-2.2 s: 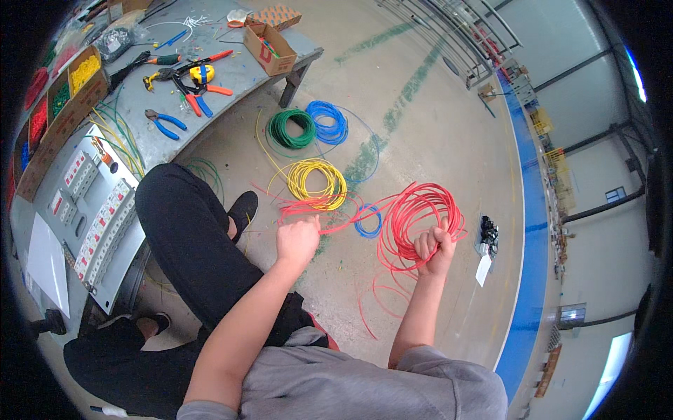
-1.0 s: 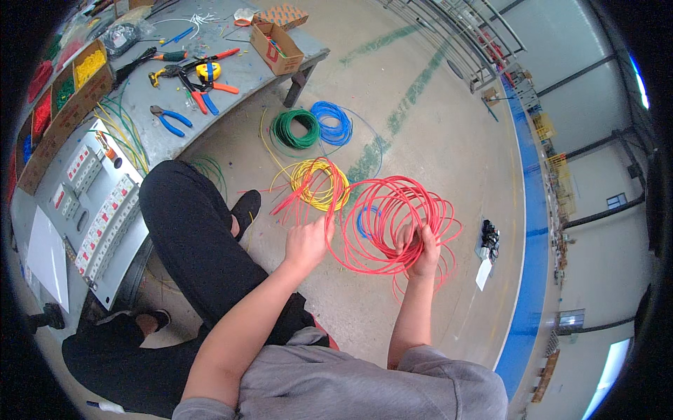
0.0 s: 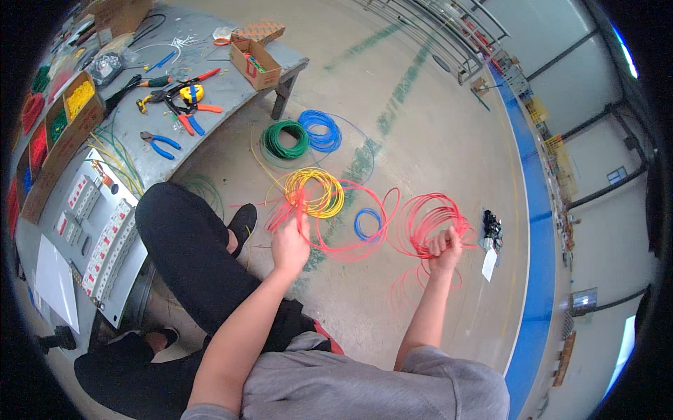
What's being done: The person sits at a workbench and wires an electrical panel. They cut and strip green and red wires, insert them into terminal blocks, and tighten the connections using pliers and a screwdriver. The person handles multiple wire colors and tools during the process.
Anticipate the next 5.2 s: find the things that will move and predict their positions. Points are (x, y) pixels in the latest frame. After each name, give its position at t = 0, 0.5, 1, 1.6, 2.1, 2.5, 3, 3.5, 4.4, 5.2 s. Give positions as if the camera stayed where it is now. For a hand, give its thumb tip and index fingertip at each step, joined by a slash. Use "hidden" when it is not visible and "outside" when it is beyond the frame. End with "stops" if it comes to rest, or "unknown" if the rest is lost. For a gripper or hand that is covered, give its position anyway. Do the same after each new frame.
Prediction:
red wire coil: (384, 225) (329, 255) (320, 258) (330, 252) (342, 254) (343, 260) (338, 260) (334, 259) (334, 255) (328, 257)
left hand: (304, 217)/(301, 223) (315, 236)/(306, 241) (316, 242)/(307, 246) (313, 240)/(303, 242) (315, 235)/(305, 238) (317, 236)/(308, 235) (317, 235)/(307, 235) (315, 235)/(307, 236) (319, 227)/(302, 232) (316, 218)/(302, 230)
right hand: (453, 227)/(448, 240) (347, 272)/(342, 270) (349, 241)/(353, 231) (358, 231)/(362, 239) (394, 228)/(382, 228) (405, 233)/(392, 231) (385, 238)/(377, 237) (375, 242)/(366, 237) (369, 240)/(363, 229) (346, 252)/(345, 235)

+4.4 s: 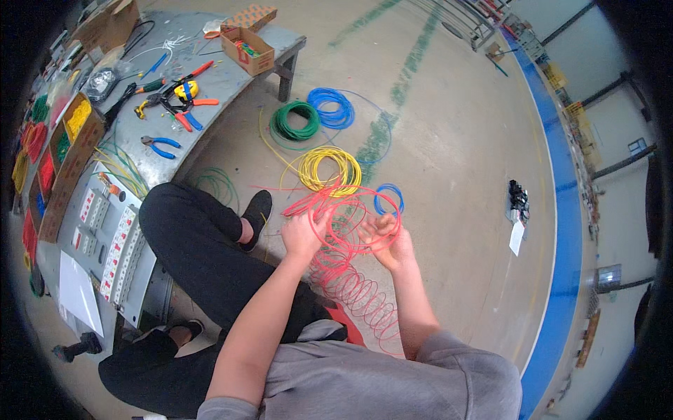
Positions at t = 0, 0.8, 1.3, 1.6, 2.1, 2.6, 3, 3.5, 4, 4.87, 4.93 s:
red wire coil: (347, 239) (342, 241) (349, 243) (351, 241) (340, 240) (340, 245) (349, 234) (359, 232) (337, 232) (302, 214) (301, 214)
left hand: (329, 210)/(314, 216) (324, 201)/(313, 215) (325, 217)/(315, 220) (322, 212)/(311, 215) (326, 222)/(317, 224) (331, 228)/(325, 229) (339, 234)/(329, 237) (345, 235)/(334, 236) (329, 201)/(329, 220) (263, 171)/(264, 189) (261, 172)/(262, 190)
right hand: (382, 221)/(376, 209) (361, 235)/(359, 216) (411, 219)/(400, 206) (413, 236)/(408, 213) (332, 243)/(333, 233) (392, 226)/(390, 239) (410, 204)/(403, 224) (416, 205)/(410, 224) (383, 201)/(376, 198) (345, 236)/(362, 227) (331, 240)/(344, 228)

